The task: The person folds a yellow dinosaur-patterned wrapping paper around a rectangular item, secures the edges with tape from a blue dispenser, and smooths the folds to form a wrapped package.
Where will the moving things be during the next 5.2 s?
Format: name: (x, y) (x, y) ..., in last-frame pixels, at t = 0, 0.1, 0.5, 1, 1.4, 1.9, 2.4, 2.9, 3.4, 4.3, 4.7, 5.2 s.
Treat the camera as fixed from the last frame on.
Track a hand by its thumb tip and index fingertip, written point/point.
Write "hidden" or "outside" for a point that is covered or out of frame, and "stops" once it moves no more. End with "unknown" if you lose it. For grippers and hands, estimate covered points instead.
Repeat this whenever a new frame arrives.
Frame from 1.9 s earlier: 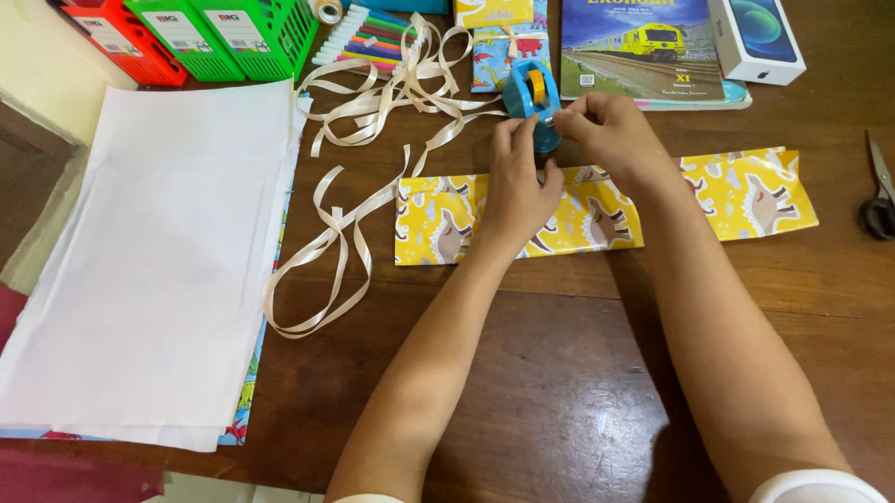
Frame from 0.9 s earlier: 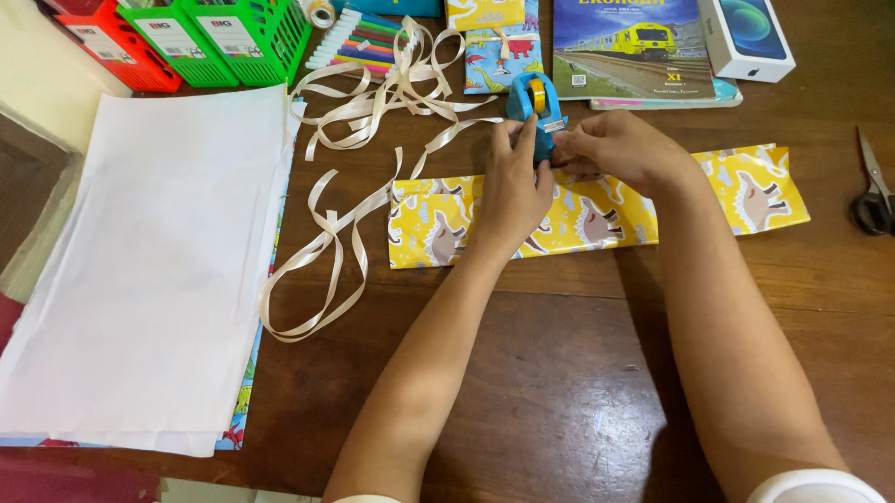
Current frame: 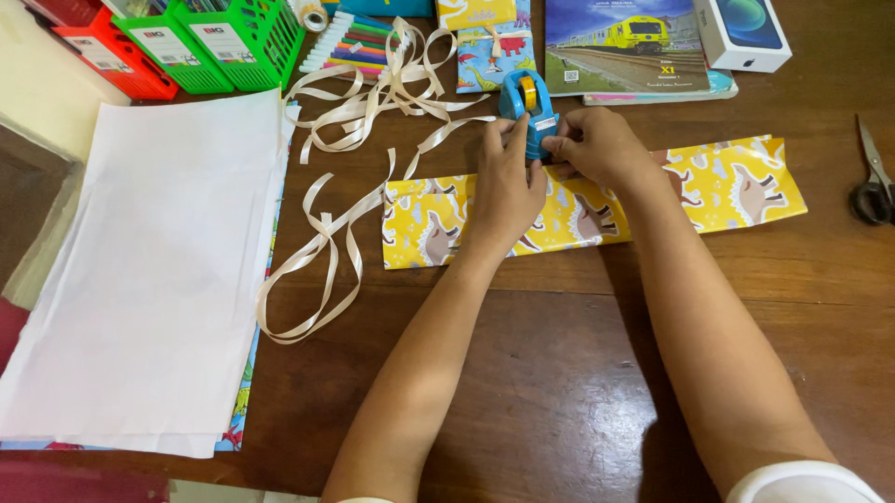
yellow dinosaur wrapping paper: (593, 204) (593, 204) (593, 204) (593, 204) (593, 204) (593, 204) (586, 214) (587, 240) (587, 241) (558, 247) stops
small dark rectangular box: hidden hidden hidden hidden hidden hidden (552, 249) (576, 238) (562, 242) (521, 255) stops
left hand: (538, 164)/(524, 116) (538, 164)/(524, 117) (537, 162)/(523, 114) (537, 147)/(538, 139) (539, 148)/(539, 152) (550, 162)/(534, 112) (554, 214)/(519, 243) (557, 310)/(551, 286) (536, 216)/(535, 192) (508, 238)/(487, 191) stops
right hand: (545, 142)/(564, 154) (546, 144)/(566, 154) (550, 148)/(568, 159) (549, 150)/(558, 154) (552, 161)/(560, 161) (588, 152)/(595, 153) (598, 167)/(617, 183) (568, 186)/(594, 179) (545, 174)/(565, 164) (501, 200)/(517, 183) (512, 232)/(523, 193) (513, 236)/(531, 188)

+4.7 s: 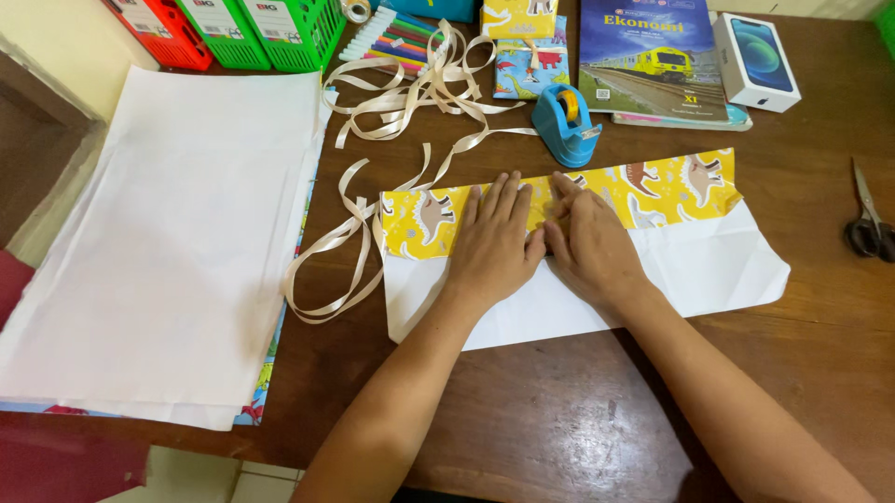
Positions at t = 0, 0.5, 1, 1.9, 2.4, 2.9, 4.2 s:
yellow dinosaur wrapping paper: (576, 247) (581, 249) (585, 246) (584, 241) (580, 241) (580, 237) (586, 213)
small dark rectangular box: (552, 251) (552, 252) (556, 248) (555, 239) (562, 236) (561, 233) hidden
left hand: (540, 231)/(523, 185) (539, 234)/(522, 183) (544, 231)/(522, 186) (552, 245)/(533, 203) (560, 254)/(539, 217) (590, 278)/(538, 224) (609, 200)/(516, 240)
right hand: (547, 227)/(563, 189) (548, 231)/(572, 185) (557, 215)/(600, 164) (562, 222)/(579, 188) (572, 266)/(587, 209) (610, 319)/(580, 246) (619, 210)/(613, 197)

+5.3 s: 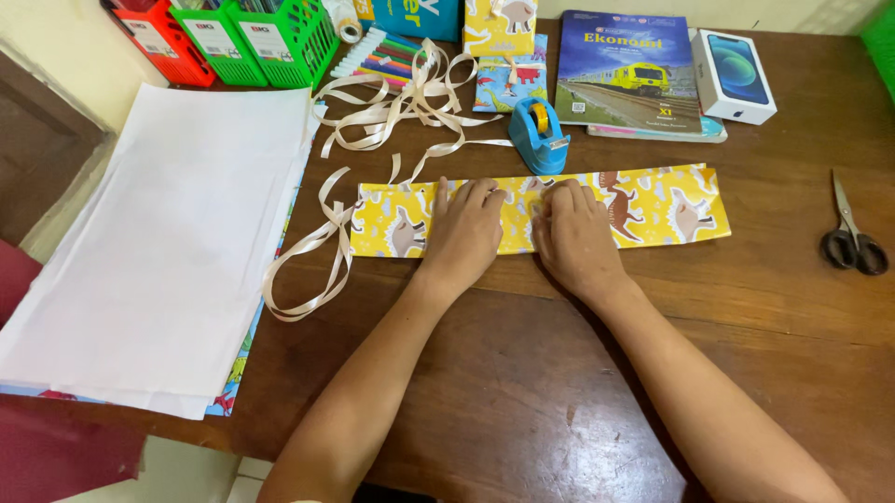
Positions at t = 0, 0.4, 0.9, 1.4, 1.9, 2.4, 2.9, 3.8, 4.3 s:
yellow dinosaur wrapping paper: (538, 214) (538, 216) (538, 239) stops
left hand: (495, 221)/(501, 195) (496, 225)/(501, 197) (498, 229)/(495, 212) (527, 236)/(517, 192) (518, 220)/(514, 215) (519, 216)/(515, 216) (516, 217)/(504, 183) (515, 214)/(508, 188) (519, 222)/(514, 213)
right hand: (537, 219)/(550, 207) (537, 219)/(549, 191) (528, 226)/(548, 200) (531, 227)/(544, 191) (529, 227)/(531, 209) (524, 227)/(526, 208) (530, 226)/(540, 218) (533, 217)/(539, 211) (528, 223)/(532, 214)

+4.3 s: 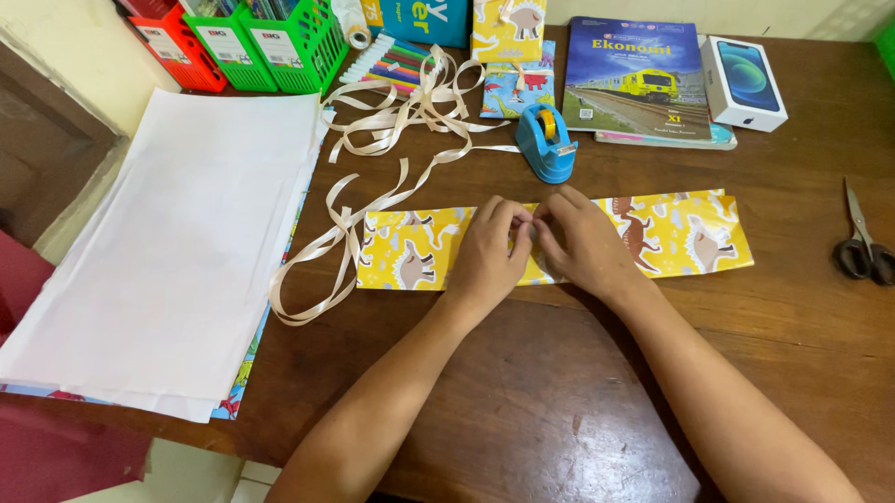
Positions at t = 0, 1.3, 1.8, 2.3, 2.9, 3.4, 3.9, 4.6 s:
left hand: (529, 227)/(524, 218) (525, 227)/(522, 209) (523, 229)/(521, 210) (525, 230)/(522, 212) (531, 223)/(524, 217) (519, 240)/(519, 216) stops
right hand: (538, 228)/(542, 219) (548, 209)/(555, 200) (544, 217)/(549, 208) (556, 213)/(547, 214) (538, 218)/(542, 209) (544, 222)/(545, 220) (550, 228)/(548, 221) (542, 234)/(547, 227)

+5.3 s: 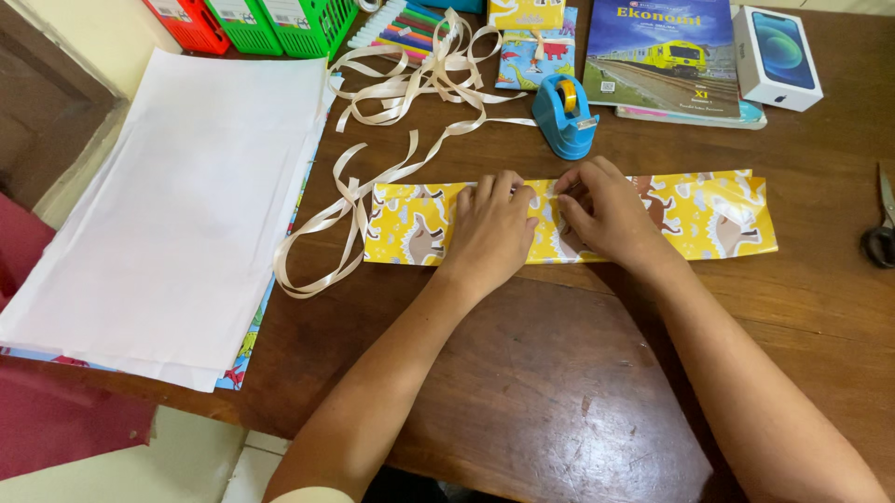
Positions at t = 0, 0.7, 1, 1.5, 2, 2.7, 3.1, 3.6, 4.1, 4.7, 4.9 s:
left hand: (536, 223)/(531, 199) (535, 224)/(530, 198) (533, 221)/(530, 191) (533, 222)/(525, 193) (534, 219)/(526, 193) (522, 209)/(515, 195) (521, 209)/(512, 197) (521, 209)/(514, 191) (517, 208)/(516, 185) (540, 228)/(530, 202) (543, 228)/(533, 197)
right hand: (561, 201)/(564, 189) (555, 198)/(558, 186) (553, 200)/(555, 183) (559, 199)/(562, 195) (551, 207)/(558, 188) (562, 200)/(564, 181) (564, 194)/(566, 184) (567, 191)/(566, 185) (580, 189)/(587, 175) (563, 202)/(565, 196) (557, 203)/(562, 197)

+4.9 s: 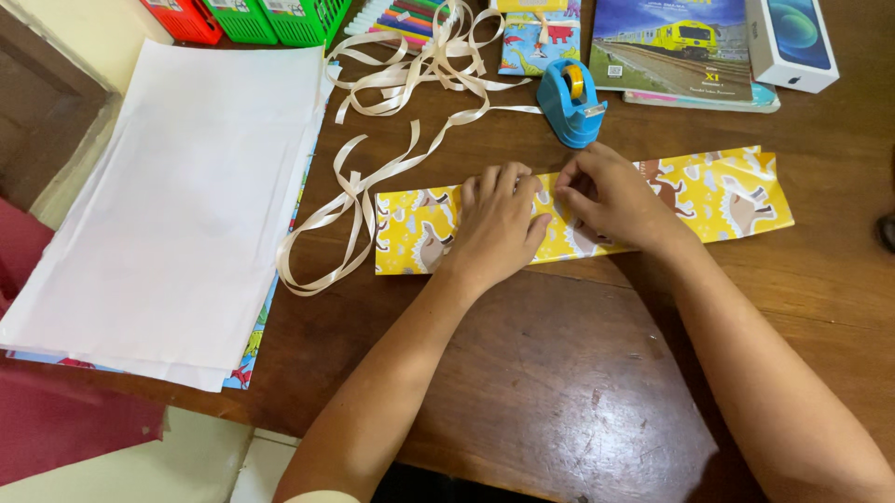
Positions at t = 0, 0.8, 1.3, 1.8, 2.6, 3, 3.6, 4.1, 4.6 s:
yellow dinosaur wrapping paper: (580, 212) (578, 214) (576, 215) (578, 214) (579, 216) (578, 231) (539, 183) (507, 224) (511, 223)
left hand: (548, 219)/(538, 188) (546, 222)/(541, 189) (546, 224)/(536, 194) (546, 222)/(536, 189) (547, 222)/(531, 179) (544, 220)/(541, 178) (497, 174)/(444, 135) (485, 166)/(490, 154) (491, 162)/(494, 144)
right hand: (562, 193)/(567, 187) (563, 185)/(569, 183) (555, 195)/(564, 190) (557, 196)/(576, 131) (561, 182)/(571, 163) (576, 192)/(588, 183) (585, 170)/(588, 182) (534, 213)/(521, 195) (530, 171)/(519, 162)

